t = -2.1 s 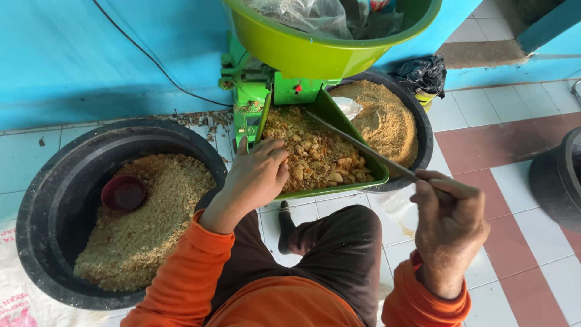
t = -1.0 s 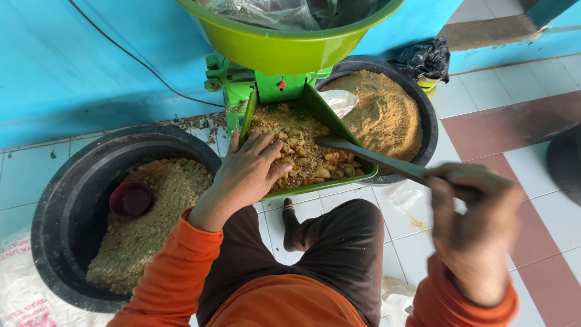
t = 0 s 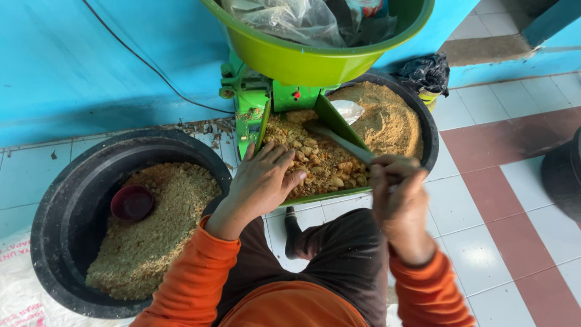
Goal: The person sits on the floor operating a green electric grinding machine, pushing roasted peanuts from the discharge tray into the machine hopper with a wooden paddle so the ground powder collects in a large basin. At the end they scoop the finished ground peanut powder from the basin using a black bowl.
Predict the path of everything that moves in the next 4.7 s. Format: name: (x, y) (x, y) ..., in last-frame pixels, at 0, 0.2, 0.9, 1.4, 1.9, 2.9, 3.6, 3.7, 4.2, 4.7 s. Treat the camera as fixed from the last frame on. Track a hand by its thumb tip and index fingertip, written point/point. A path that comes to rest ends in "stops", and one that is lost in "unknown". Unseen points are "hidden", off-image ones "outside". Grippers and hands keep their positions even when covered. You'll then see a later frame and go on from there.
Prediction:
wooden paddle: (354, 150) (335, 148) (344, 142) (352, 145) (372, 153) (331, 145) (347, 157) (336, 151) (350, 147) (364, 146)
left hand: (302, 175)/(290, 150) (303, 175)/(291, 149) (301, 175)/(289, 149) (301, 170)/(286, 148) (283, 143)/(274, 145) (263, 156)/(273, 147) (281, 161)/(276, 150) (283, 165)/(274, 149) stops
right hand: (377, 167)/(407, 158) (344, 169)/(356, 166) (363, 164)/(370, 158) (372, 163)/(380, 160) (405, 168)/(425, 163) (336, 164)/(341, 159) (356, 183)/(363, 179) (347, 176)/(353, 169) (376, 170)/(380, 166) (393, 167)/(400, 161)

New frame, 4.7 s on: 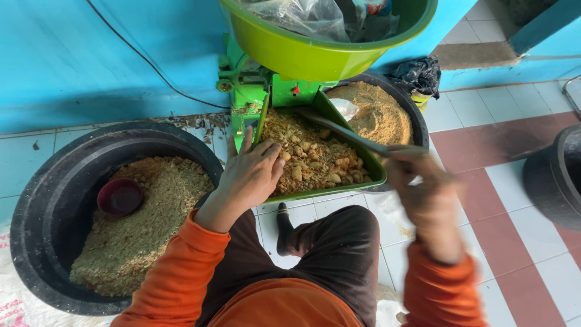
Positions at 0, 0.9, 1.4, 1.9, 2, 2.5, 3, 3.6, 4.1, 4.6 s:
wooden paddle: (363, 142) (329, 137) (405, 154) (365, 149) (351, 147) (340, 145) (343, 141) (362, 155) (352, 156) (353, 144)
left hand: (281, 162)/(276, 146) (282, 167)/(276, 150) (293, 172)/(295, 156) (295, 180)/(296, 167) (294, 179)/(295, 167) (295, 180)/(296, 165) (291, 182)/(300, 170) (298, 143)/(300, 144) (264, 146)/(269, 141) (296, 165)/(297, 156)
right hand: (390, 162)/(397, 156) (335, 155)/(338, 149) (453, 161)/(468, 154) (390, 169)/(402, 164) (370, 165)/(379, 164) (347, 164)/(355, 161) (353, 157)/(359, 152) (373, 173)/(380, 168) (364, 176)/(371, 171) (368, 162)/(373, 156)

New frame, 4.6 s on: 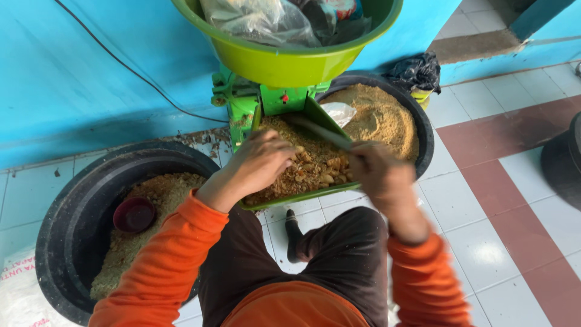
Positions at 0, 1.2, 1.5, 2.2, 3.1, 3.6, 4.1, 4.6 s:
wooden paddle: (335, 138) (321, 139) (362, 149) (329, 148) (382, 162) (323, 145) (320, 144) (354, 142)
left hand: (288, 164)/(289, 156) (265, 177)/(271, 165) (258, 172)/(267, 167) (282, 155)/(280, 147) (291, 158)/(274, 152) (285, 169)/(277, 150) (283, 169)/(274, 147) (288, 173)/(283, 154)
right hand: (350, 154)/(354, 147) (324, 154)/(328, 150) (404, 173)/(408, 164) (341, 173)/(345, 165) (425, 174)/(433, 164) (333, 168)/(336, 160) (332, 166)/(334, 156) (394, 172)/(398, 161)

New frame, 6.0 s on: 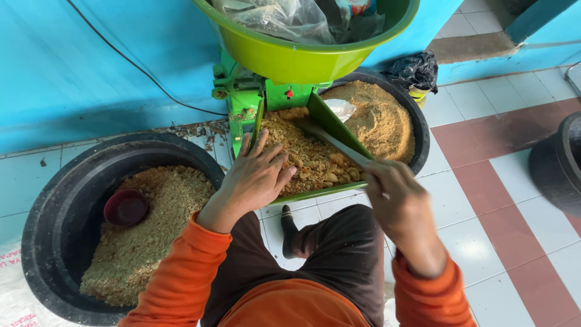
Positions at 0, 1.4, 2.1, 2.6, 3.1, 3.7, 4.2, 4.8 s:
wooden paddle: (348, 151) (328, 141) (335, 149) (381, 155) (366, 156) (327, 141) (357, 157) (343, 142)
right hand: (371, 173)/(372, 167) (336, 160)/(335, 150) (346, 175)/(348, 166) (428, 187)/(428, 175) (395, 183)/(396, 171) (332, 161)/(333, 152) (388, 180)/(388, 170) (357, 165)/(356, 153)

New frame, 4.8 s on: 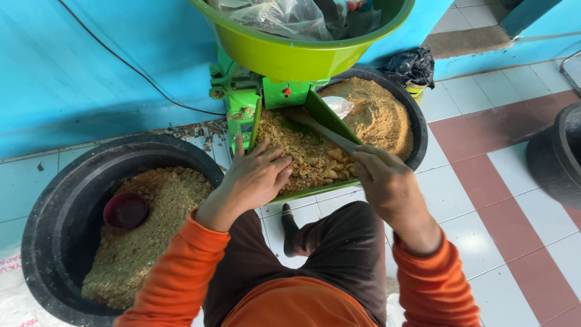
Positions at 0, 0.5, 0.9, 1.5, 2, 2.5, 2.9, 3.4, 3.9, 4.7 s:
wooden paddle: (341, 141) (410, 174) (428, 190) (383, 167) (364, 159) (342, 152) (328, 148) (373, 152) (355, 147) (354, 146)
left hand: (287, 172)/(286, 160) (302, 138)/(303, 143) (306, 134)/(309, 136) (290, 144)/(293, 138) (276, 145)/(274, 137) (282, 159)/(279, 157) (278, 166)/(285, 155) (280, 161)/(282, 155) (255, 146)/(256, 135) (196, 101)/(186, 79)
right hand: (356, 162)/(355, 151) (456, 207)/(461, 191) (498, 236)/(500, 218) (401, 192)/(404, 179) (392, 192)/(394, 180) (357, 179)/(357, 169) (336, 171)/(338, 161) (421, 187)/(424, 171) (378, 172)/(378, 160) (391, 179)/(391, 168)

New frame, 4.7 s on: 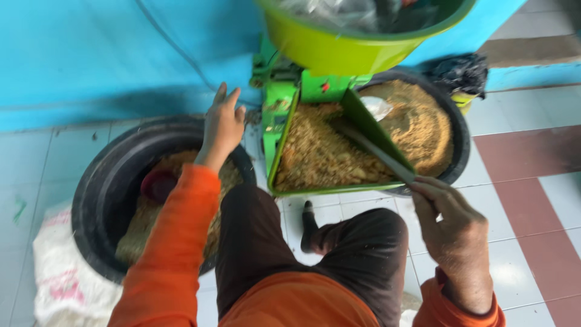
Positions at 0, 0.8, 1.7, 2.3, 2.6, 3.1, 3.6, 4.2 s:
wooden paddle: (385, 159) (388, 146) (348, 135) (362, 130) (415, 141) (441, 164) (378, 133) (363, 133)
left hand: (245, 101)/(239, 82) (310, 161)/(306, 147) (309, 162)/(306, 145) (310, 163)/(308, 145) (313, 164)/(312, 150) (324, 178)/(327, 161) (322, 173)/(322, 156) (318, 171)/(319, 154)
right hand: (416, 194)/(418, 184) (429, 182)/(428, 168) (350, 154)/(351, 142) (370, 149)/(371, 138) (478, 182)/(484, 170) (493, 191)/(501, 176) (398, 158)/(406, 154) (369, 155)/(375, 148)

